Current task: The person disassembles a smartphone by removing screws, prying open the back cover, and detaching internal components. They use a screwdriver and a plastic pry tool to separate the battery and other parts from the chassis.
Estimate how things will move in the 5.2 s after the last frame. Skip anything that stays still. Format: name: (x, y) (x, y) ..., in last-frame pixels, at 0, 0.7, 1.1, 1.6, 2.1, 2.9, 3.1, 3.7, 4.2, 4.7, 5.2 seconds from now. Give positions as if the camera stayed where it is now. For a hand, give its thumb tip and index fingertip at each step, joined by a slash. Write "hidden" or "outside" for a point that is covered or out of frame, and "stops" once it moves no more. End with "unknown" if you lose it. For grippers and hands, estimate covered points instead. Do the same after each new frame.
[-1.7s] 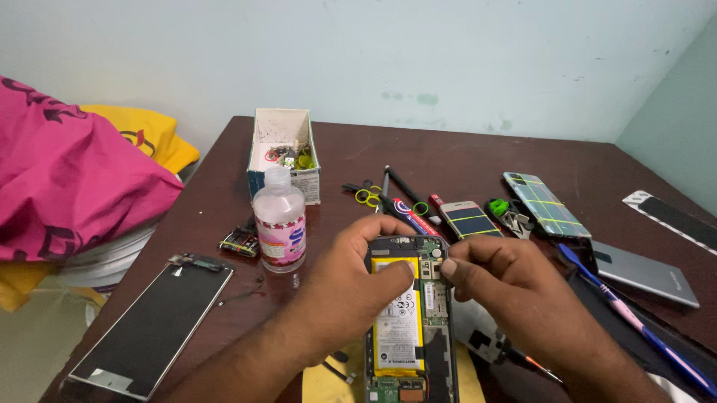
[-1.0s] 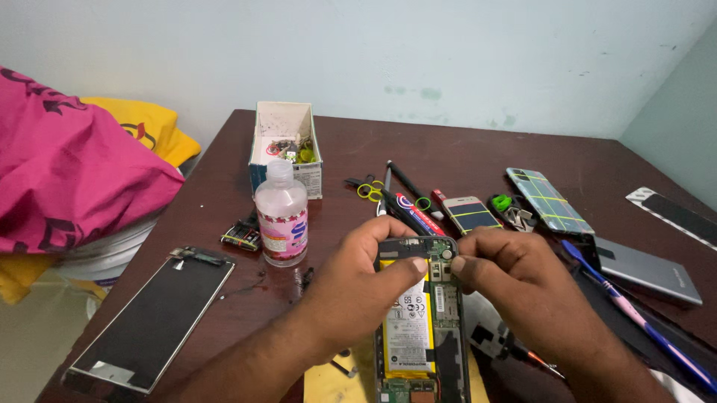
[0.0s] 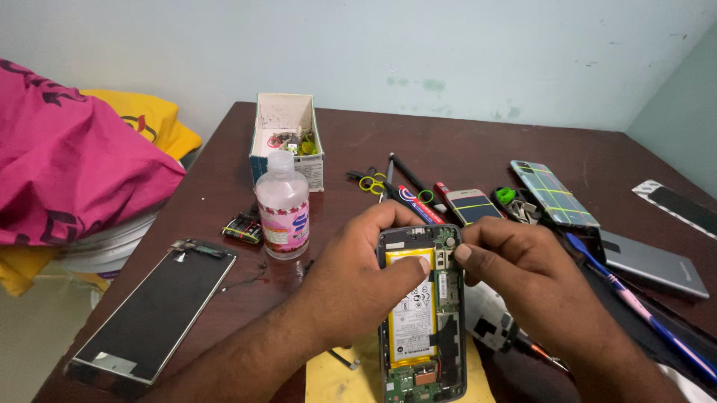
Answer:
right hand: (458, 252)/(448, 270) (458, 253)/(447, 271) (459, 253)/(446, 271) (461, 254)/(453, 271) (459, 258)/(450, 270) (462, 269)/(449, 265) stops

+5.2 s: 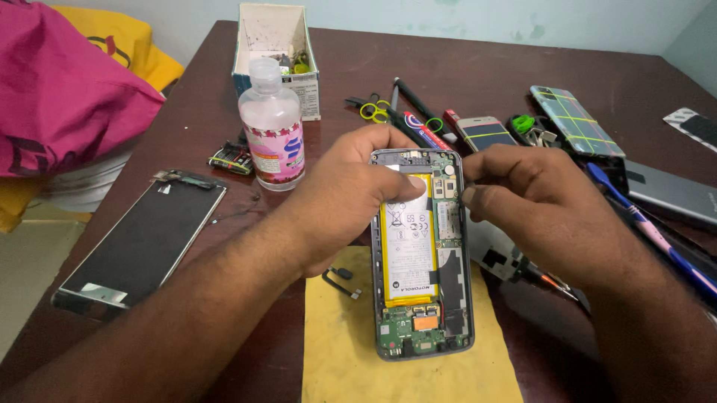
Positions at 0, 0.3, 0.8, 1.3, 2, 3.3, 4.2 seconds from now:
opened smartphone with yellow-edged battery: (422, 251) (440, 204) (423, 133) (439, 161) (435, 229) (414, 217) (425, 214)
small metal razor blade: hidden hidden hidden hidden hidden (482, 155) (469, 162)
left hand: (420, 186)/(424, 169) (394, 150)/(396, 130) (365, 113)/(340, 56) (399, 138)/(394, 137) (457, 215)/(471, 198) (436, 203)/(456, 161) (440, 205)/(447, 160)
right hand: (467, 201)/(445, 197) (492, 150)/(466, 174) (511, 131)/(478, 154) (521, 127)/(495, 145) (498, 157)/(473, 166) (508, 147)/(496, 139) (495, 151)/(484, 161)

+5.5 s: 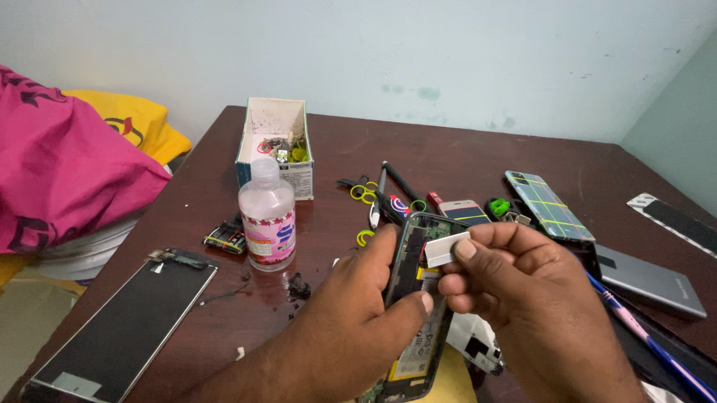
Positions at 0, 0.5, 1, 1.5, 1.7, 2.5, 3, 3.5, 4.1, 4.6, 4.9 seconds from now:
small metal razor blade: (448, 249) (455, 244) (492, 247) (443, 257) (441, 258) (438, 264) (440, 264) (439, 265) (438, 265) (479, 255) (464, 261)
left hand: (429, 300)/(434, 255) (424, 302)/(424, 265) (418, 286)/(425, 240) (416, 295)/(424, 249) (419, 297)/(424, 252) (425, 301)/(428, 257) (431, 305)/(434, 256) (427, 307)/(426, 264) (427, 306)/(429, 264) (423, 292)/(431, 245) (426, 295)/(432, 246)
right hand: (469, 245)/(460, 245) (481, 245)/(477, 239) (490, 255)/(488, 225) (454, 263)/(451, 244) (450, 265)/(449, 246) (447, 267)/(451, 246) (445, 268)/(449, 244) (445, 273)/(450, 251) (440, 281)/(444, 259) (494, 244)/(469, 238) (453, 269)/(445, 231)

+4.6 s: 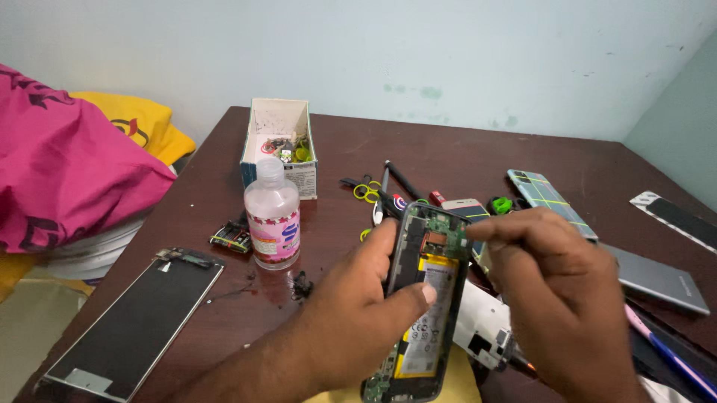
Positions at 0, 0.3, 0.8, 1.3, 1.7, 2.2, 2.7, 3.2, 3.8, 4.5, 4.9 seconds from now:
opened smartphone with yellow-edged battery: (418, 302) (421, 308) (418, 309) (419, 305) (419, 305) (427, 309) (429, 322) (432, 339) (449, 350) (452, 344) (415, 275)
small metal razor blade: (484, 255) (469, 261) (478, 275) hidden hidden hidden hidden hidden hidden hidden (490, 239)
left hand: (428, 292)/(436, 245) (431, 295)/(436, 246) (430, 292)/(435, 249) (425, 293)/(436, 246) (421, 292)/(430, 242) (432, 302)/(441, 251) (416, 265)/(450, 261) (429, 276)/(451, 283) (415, 277)/(441, 296) (409, 270)/(440, 287) (372, 222)/(394, 229)
right hand: (499, 243)/(474, 237) (457, 269)/(450, 231) (444, 283)/(452, 263) (441, 299)/(447, 278) (436, 305)/(430, 278) (522, 226)/(510, 230) (476, 255)/(488, 278) (465, 261)/(476, 280) (448, 263)/(455, 296) (451, 260)/(461, 283) (486, 257)/(500, 236)

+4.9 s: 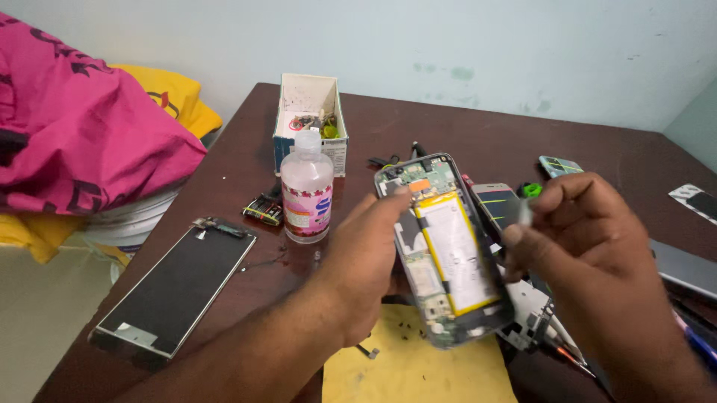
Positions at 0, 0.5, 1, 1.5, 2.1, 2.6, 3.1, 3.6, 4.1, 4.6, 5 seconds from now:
opened smartphone with yellow-edged battery: (444, 250) (440, 250) (444, 253) (447, 253) (439, 245) (440, 236) (446, 246) (435, 272) (429, 283) stops
small metal razor blade: (523, 217) (448, 245) (446, 243) (448, 241) (446, 228) (445, 225) (447, 239) (448, 255) (425, 268) (419, 272) (414, 267)
left hand: (402, 195)/(423, 204) (394, 195)/(434, 194) (402, 196)/(445, 191) (404, 195)/(451, 192) (388, 183)/(437, 180) (387, 179)/(439, 179) (398, 182)/(444, 180) (381, 185)/(448, 206) (375, 178)/(455, 224) (366, 177)/(446, 229) (375, 180)/(445, 226)
right hand: (518, 235)/(533, 214) (459, 258)/(458, 224) (456, 258)/(454, 230) (455, 255)/(454, 232) (449, 259)/(446, 218) (445, 255)/(449, 208) (459, 253)/(453, 239) (465, 273)/(467, 254) (440, 289)/(445, 266) (438, 295)/(439, 274) (442, 300)/(433, 271)

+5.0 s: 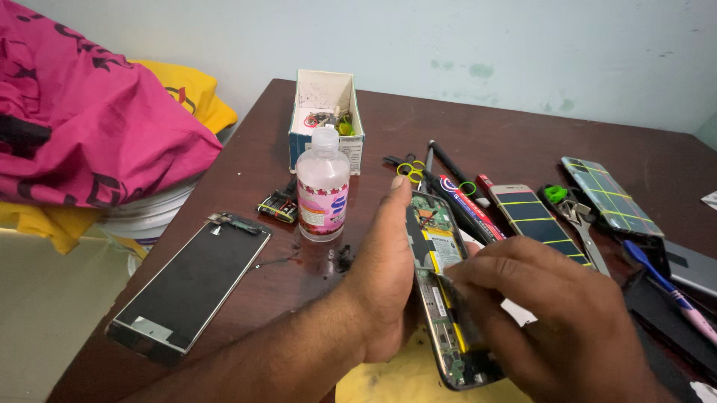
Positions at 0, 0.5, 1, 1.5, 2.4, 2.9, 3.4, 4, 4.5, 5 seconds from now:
opened smartphone with yellow-edged battery: (448, 290) (446, 288) (443, 288) (447, 290) (448, 290) (448, 294) (446, 276) (446, 279) (445, 281) (415, 239)
small metal razor blade: (437, 272) (440, 275) (444, 274) (438, 274) (434, 277) (436, 281) (458, 264) (451, 284) (454, 291) (521, 253)
left hand: (399, 182)/(471, 231) (391, 174)/(470, 239) (390, 179)/(471, 239) (398, 178)/(475, 235) (396, 178)/(466, 232) (399, 180)/(459, 210) (389, 172)/(451, 171) (398, 171)/(461, 172) (411, 171)/(473, 171) (361, 140)/(421, 142)
right hand: (466, 307)/(458, 277) (463, 310)/(450, 283) (455, 311)/(446, 288) (459, 304)/(456, 278) (458, 308)/(448, 285) (460, 310)/(453, 288) (475, 282)/(469, 247) (459, 288)/(456, 283) (464, 286)/(459, 301) (533, 254)/(532, 251)

